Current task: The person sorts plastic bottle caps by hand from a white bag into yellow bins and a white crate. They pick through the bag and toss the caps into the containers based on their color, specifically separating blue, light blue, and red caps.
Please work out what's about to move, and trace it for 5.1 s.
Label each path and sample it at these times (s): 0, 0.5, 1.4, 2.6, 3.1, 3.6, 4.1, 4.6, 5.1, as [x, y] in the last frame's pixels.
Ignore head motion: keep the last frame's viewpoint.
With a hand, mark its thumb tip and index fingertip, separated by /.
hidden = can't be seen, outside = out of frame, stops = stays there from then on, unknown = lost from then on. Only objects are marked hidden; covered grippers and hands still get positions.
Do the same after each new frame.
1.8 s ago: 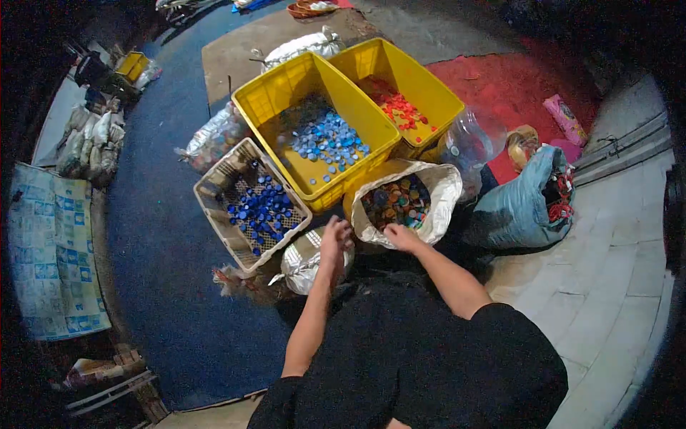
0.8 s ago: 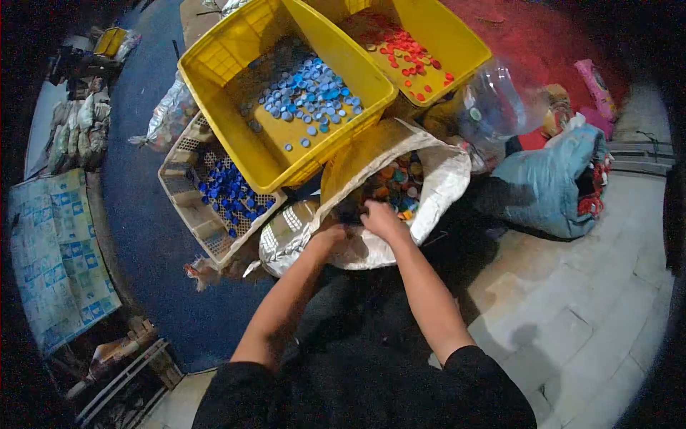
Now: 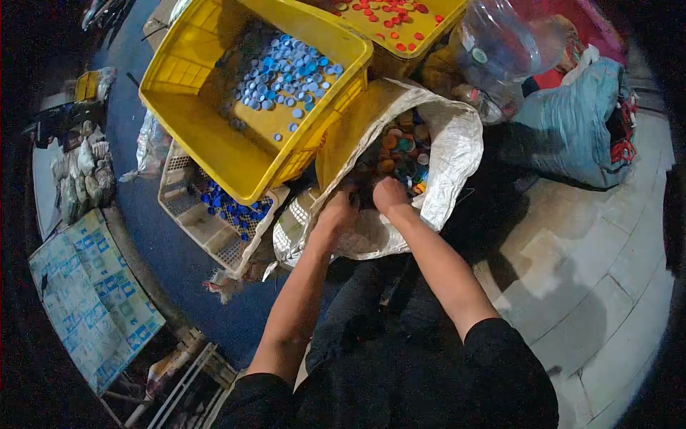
gold bottle caps: hidden [424, 196] hidden [408, 215] [409, 244] [419, 201] [484, 167] [485, 175] hidden
gold bottle caps: hidden hidden [337, 241] [370, 205] [378, 247] [372, 221] [407, 215] [438, 217] hidden
left hand: [357, 198]/[354, 189] [363, 168]/[357, 161] [349, 231]/[342, 241] [374, 215]/[361, 217] [394, 265]/[379, 230] [379, 232]/[367, 202] [391, 211]/[419, 195] [418, 207]/[429, 196] [352, 63]/[368, 41]
right hand: [380, 189]/[381, 189] [425, 187]/[422, 188] [370, 169]/[372, 157] [409, 195]/[398, 195] [391, 233]/[382, 239] [405, 199]/[407, 185] [473, 135]/[461, 171] [467, 155]/[467, 170] outside

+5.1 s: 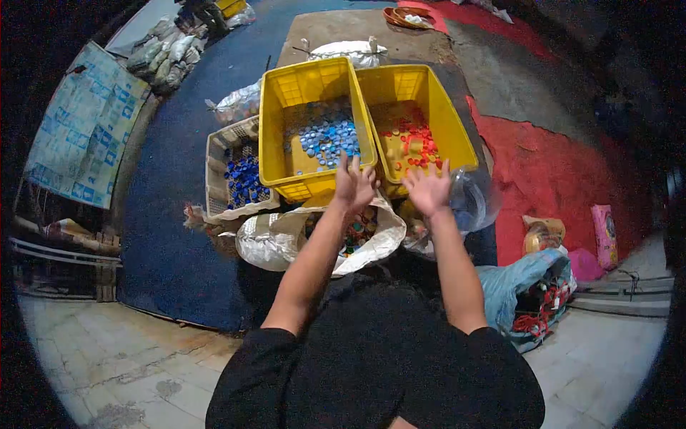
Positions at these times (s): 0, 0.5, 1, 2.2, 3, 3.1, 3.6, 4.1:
gold and yellow bottle caps: hidden hidden hidden hidden [326, 244] [320, 244] [309, 241] [325, 246]
left hand: [344, 157]/[362, 156] [319, 253]/[316, 245] [317, 275]/[315, 277] [306, 261]/[307, 262] [313, 233]/[320, 233] [313, 232]/[321, 231] [306, 232]/[313, 228] [301, 224]/[310, 226]
right hand: [447, 164]/[423, 163] [363, 237]/[364, 238] [330, 267]/[337, 267] [325, 256]/[326, 258] [326, 241]/[329, 237] [321, 239]/[322, 234] [311, 229]/[307, 229] [330, 238]/[327, 236]

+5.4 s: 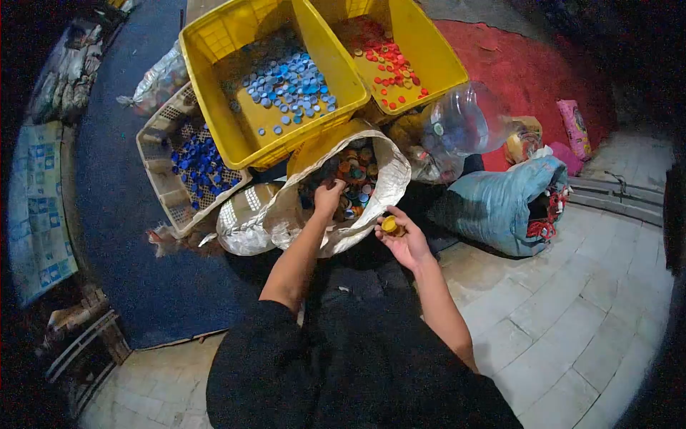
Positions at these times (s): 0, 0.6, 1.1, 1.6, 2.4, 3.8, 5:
gold and yellow bottle caps: [390, 225] [371, 210] hidden hidden hidden hidden hidden
light blue bottle caps: hidden hidden hidden hidden hidden [341, 222] [346, 208]
left hand: [343, 185]/[337, 187] [343, 198]/[344, 213] [343, 119]/[347, 118] [337, 227]/[326, 220] [315, 255]/[310, 248] [333, 217]/[333, 218] [321, 207]/[313, 205]
right hand: [399, 219]/[388, 211] [373, 192]/[363, 200] [424, 133]/[413, 129] [346, 216]/[344, 210] [329, 219]/[332, 219] [343, 215]/[334, 214] [344, 194]/[337, 201]

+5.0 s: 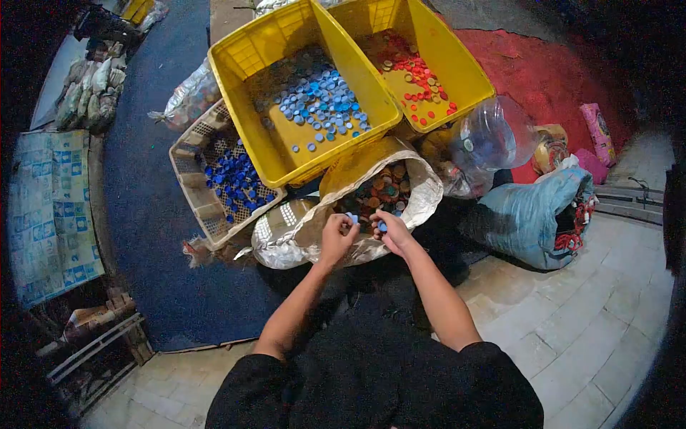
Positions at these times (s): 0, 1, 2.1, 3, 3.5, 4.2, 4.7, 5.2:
light blue bottle caps: [382, 226] [405, 216] hidden hidden hidden hidden hidden hidden
light blue bottle cap: [353, 219] [378, 211] hidden hidden hidden hidden hidden hidden
orange bottle cap: hidden hidden hidden hidden hidden hidden [379, 205] [384, 225]
left hand: [357, 225]/[350, 223] [383, 217]/[382, 202] [346, 154]/[341, 141] [398, 258]/[403, 251] [365, 242]/[370, 223] [381, 181]/[375, 180] [372, 201]/[370, 199] [373, 217]/[376, 212]
right hand: [380, 213]/[373, 219] [408, 198]/[391, 207] [443, 107]/[418, 103] [397, 215]/[399, 208] [377, 212]/[381, 208] [413, 199]/[417, 202] [400, 183]/[403, 175] [410, 195]/[415, 187]

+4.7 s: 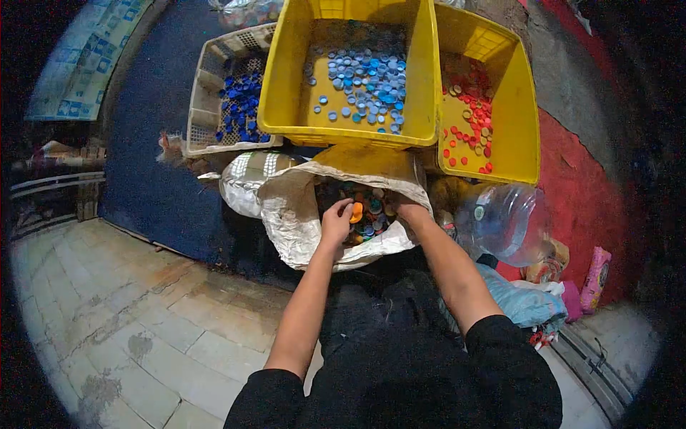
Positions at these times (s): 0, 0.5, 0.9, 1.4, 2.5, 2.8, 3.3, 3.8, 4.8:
orange bottle cap: [356, 212] [347, 224] [358, 233] hidden [364, 203] [355, 191] [358, 198] [347, 214] hidden
gold bottle caps: hidden hidden [391, 219] [378, 253] [389, 248] [391, 236] [398, 236] [379, 254] hidden
left hand: [351, 204]/[350, 201] [340, 221]/[347, 218] [345, 234]/[351, 234] [369, 248]/[375, 262] [371, 252]/[376, 246] [359, 242]/[361, 233] [368, 249]/[366, 240] [374, 267]/[366, 242] [336, 219]/[330, 213]
right hand: [390, 204]/[398, 199] [393, 222]/[404, 217] [383, 232]/[393, 219] [367, 267]/[374, 240] [383, 257]/[385, 238] [394, 241]/[392, 223] [392, 245]/[400, 223] [380, 250]/[373, 240] [378, 223]/[381, 213]

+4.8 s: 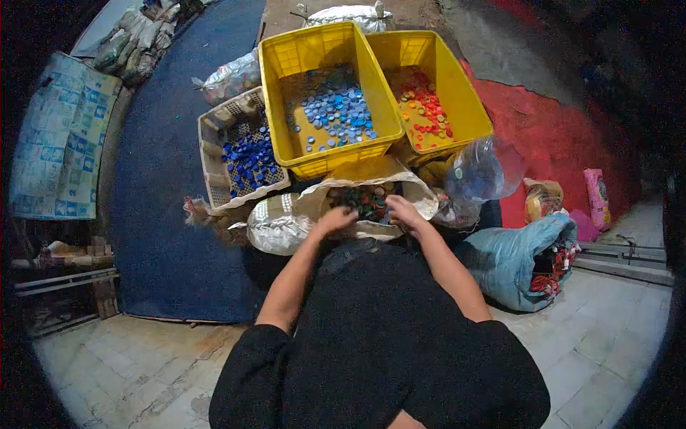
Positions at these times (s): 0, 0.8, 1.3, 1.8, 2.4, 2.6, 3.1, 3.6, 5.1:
gold bottle caps: hidden hidden hidden [394, 194] [403, 197] [409, 221] [414, 210] [432, 226] [413, 223]
left hand: [357, 212]/[350, 214] [337, 248]/[339, 248] [349, 249]/[347, 237] [367, 181]/[363, 168] [367, 225]/[357, 218] [373, 214]/[361, 218] [377, 183]/[372, 178] [377, 199]/[372, 195] [385, 204]/[389, 200]
right hand: [388, 199]/[387, 196] [360, 194]/[363, 187] [361, 213]/[368, 203] [388, 193]/[392, 193] [405, 191]/[400, 200] [415, 217]/[404, 216] [414, 215]/[407, 209] [428, 217]/[423, 218] [406, 213]/[402, 207]

